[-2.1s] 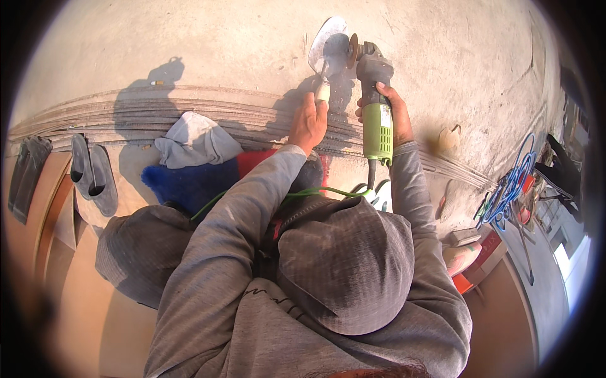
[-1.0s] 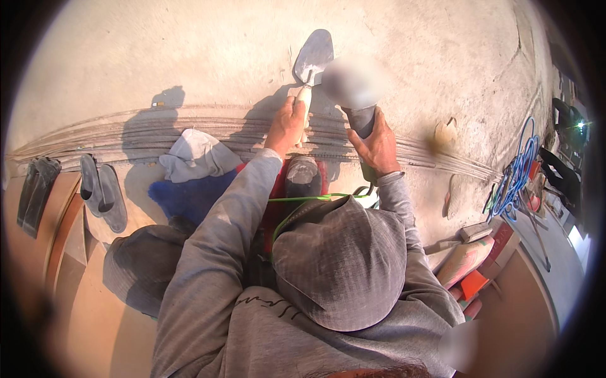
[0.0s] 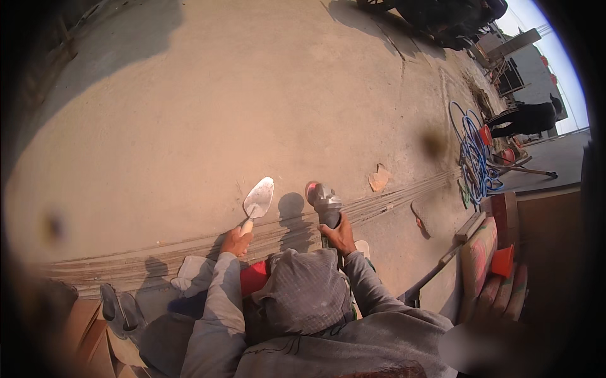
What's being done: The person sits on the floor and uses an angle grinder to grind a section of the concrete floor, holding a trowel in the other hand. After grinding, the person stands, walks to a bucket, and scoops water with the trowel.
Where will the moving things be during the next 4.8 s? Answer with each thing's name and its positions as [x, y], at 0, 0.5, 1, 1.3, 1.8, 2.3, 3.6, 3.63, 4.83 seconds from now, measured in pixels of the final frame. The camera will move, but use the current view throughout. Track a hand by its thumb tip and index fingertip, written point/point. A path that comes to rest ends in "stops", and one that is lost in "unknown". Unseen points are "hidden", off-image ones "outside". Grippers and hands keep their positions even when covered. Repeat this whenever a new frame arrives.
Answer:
green and grey angle grinder: [328, 212] [292, 211] [272, 209] [292, 194] [286, 194] [285, 209] [312, 200] [312, 200] [306, 195]
right hand: [319, 225]/[329, 213] [293, 229]/[305, 205] [276, 226]/[284, 200] [288, 208]/[301, 192] [285, 207]/[297, 193] [285, 223]/[295, 200] [305, 203]/[311, 200] [306, 204]/[311, 201] [300, 199]/[307, 193]

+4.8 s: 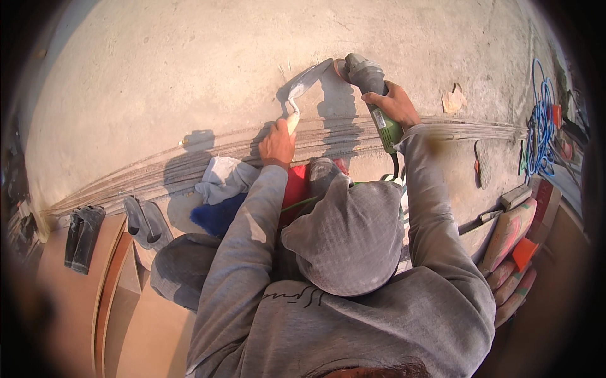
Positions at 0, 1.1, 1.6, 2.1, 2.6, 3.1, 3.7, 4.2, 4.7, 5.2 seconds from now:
metal trowel with pale handle: [299, 89] [289, 92] [285, 91] [278, 99] stops
green and grey angle grinder: [375, 94] [376, 105] [386, 117] [324, 121] [327, 109] [326, 111] [353, 94] [334, 99] [347, 105] [327, 108]
left hand: [294, 135]/[282, 127] [263, 126]/[259, 110] [254, 120]/[247, 107] [261, 122]/[251, 114] stops
right hand: [367, 99]/[375, 91] [368, 115]/[380, 100] [377, 128]/[387, 116] [328, 142]/[340, 104] [328, 128]/[342, 95] [329, 131]/[341, 94] [347, 108]/[363, 87] [332, 115]/[346, 90] [343, 121]/[357, 93] [329, 127]/[343, 94]

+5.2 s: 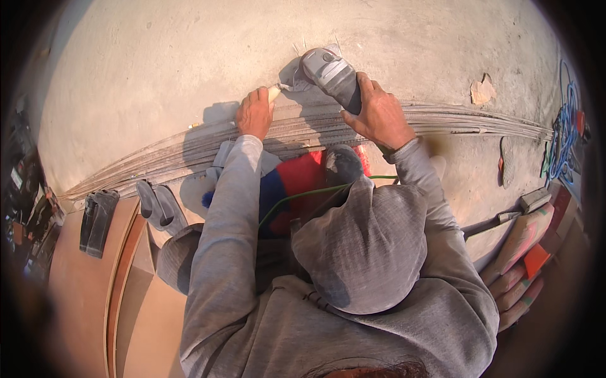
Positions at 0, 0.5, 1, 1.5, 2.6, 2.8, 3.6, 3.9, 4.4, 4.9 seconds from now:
metal trowel with pale handle: [296, 81] [297, 72] [292, 63] [297, 68] [306, 74] [303, 73] [298, 77] [308, 74] [325, 66] [326, 66]
green and grey angle grinder: [346, 93] [382, 89] [359, 95] [370, 95] [378, 109] [383, 110] [402, 97] [408, 107] [401, 114] [404, 120]
left hand: [273, 104]/[264, 95] [265, 99]/[261, 79] [257, 73]/[260, 50] [254, 73]/[261, 51] [257, 91]/[270, 68] [251, 91]/[260, 68] [245, 92]/[255, 71] [276, 112]/[273, 91] [311, 116]/[295, 97] [332, 122]/[316, 116]
right hand: [347, 113]/[363, 78] [374, 105]/[394, 76] [357, 117]/[375, 75] [367, 116]/[386, 76] [371, 125]/[390, 94] [375, 126]/[394, 95] [390, 105]/[408, 90] [401, 112]/[407, 105] [397, 118]/[397, 111] [403, 118]/[398, 114]

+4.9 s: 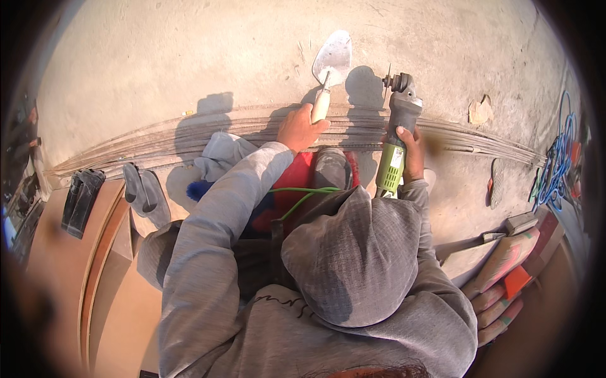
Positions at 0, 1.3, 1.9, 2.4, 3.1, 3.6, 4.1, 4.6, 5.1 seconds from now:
metal trowel with pale handle: [329, 68] [333, 73] [333, 73] [333, 73] outside outside outside outside [96, 161]
green and grey angle grinder: [400, 130] [405, 110] [407, 105] [336, 55] [125, 260] [179, 289] [185, 276] [178, 277] [177, 276]
left hand: [327, 124]/[312, 117] [369, 130]/[374, 152] [381, 131]/[377, 148] [333, 117]/[318, 87] [162, 251]/[148, 248] [189, 267]/[200, 272] [187, 255]/[202, 261] [181, 258]/[193, 264] [209, 274]/[211, 277]
right hand: [399, 129]/[395, 125] [408, 99]/[403, 92] [417, 98]/[409, 87] [385, 59]/[364, 47] [332, 30]/[340, 32] outside outside [240, 20]/outside [128, 161]/[117, 149]

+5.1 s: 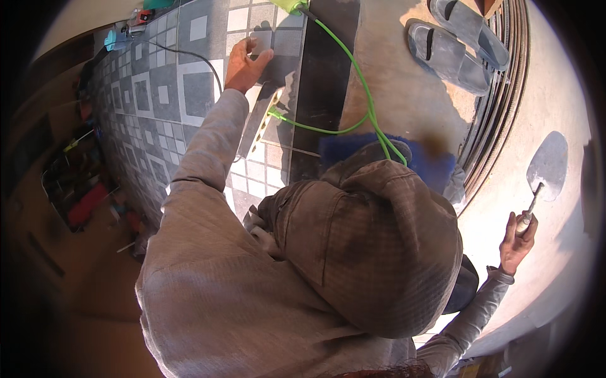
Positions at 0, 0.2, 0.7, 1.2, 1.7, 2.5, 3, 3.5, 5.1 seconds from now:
metal trowel with pale handle: [544, 178] [468, 67] [348, 38] [382, 40] [381, 43] [481, 90] [506, 113] [481, 212] [534, 321]
power strip: [262, 121] [266, 104] [301, 101] [329, 95] [354, 106] [225, 77] [225, 77] [225, 77] hidden
green power cord with plug: [370, 113] [370, 113] [331, 95] [339, 100] [323, 24] [417, 104] [403, 140] [442, 115] [253, 41]
left hand: [270, 52]/[251, 41] [274, 101]/[264, 90] [311, 90]/[294, 73] [337, 105]/[328, 70] [366, 137]/[340, 82] [372, 131]/[397, 85] [406, 137]/[413, 132] [428, 10]/[431, 17] [312, 43]/[306, 46]
right hand: [513, 214]/[522, 211] [463, 142]/[470, 133] [340, 106]/[345, 89] [356, 114]/[366, 97] [363, 129]/[373, 107] [459, 52]/[468, 39] [499, 112]/[487, 104] [451, 263]/[449, 236] [521, 321]/[519, 309]

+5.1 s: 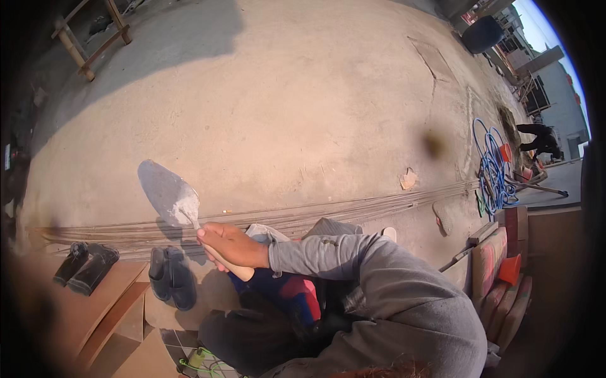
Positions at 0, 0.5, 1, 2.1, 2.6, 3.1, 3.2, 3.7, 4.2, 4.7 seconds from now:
metal trowel with pale handle: [182, 208] [456, 206] [483, 279] [523, 72] [521, 72] [515, 120] [513, 128] [511, 120] [520, 93] [515, 108]
left hand: [208, 347]/[212, 346] [188, 326]/[193, 326] [313, 189]/[309, 204] [532, 68]/[528, 74] [515, 53]/[514, 55] [493, 47]/[492, 49] [494, 49]/[494, 51] [481, 51]/[481, 53] [489, 60]/[489, 61] [489, 47]/[488, 47]
right hand: [195, 236]/[198, 245] [446, 223]/[444, 229] [476, 287]/[471, 292] [528, 89]/[531, 84] [528, 88]/[529, 81] [515, 118]/[513, 122] [512, 125]/[511, 129] [512, 119]/[511, 124] [519, 95]/[520, 98] [515, 102]/[515, 108]

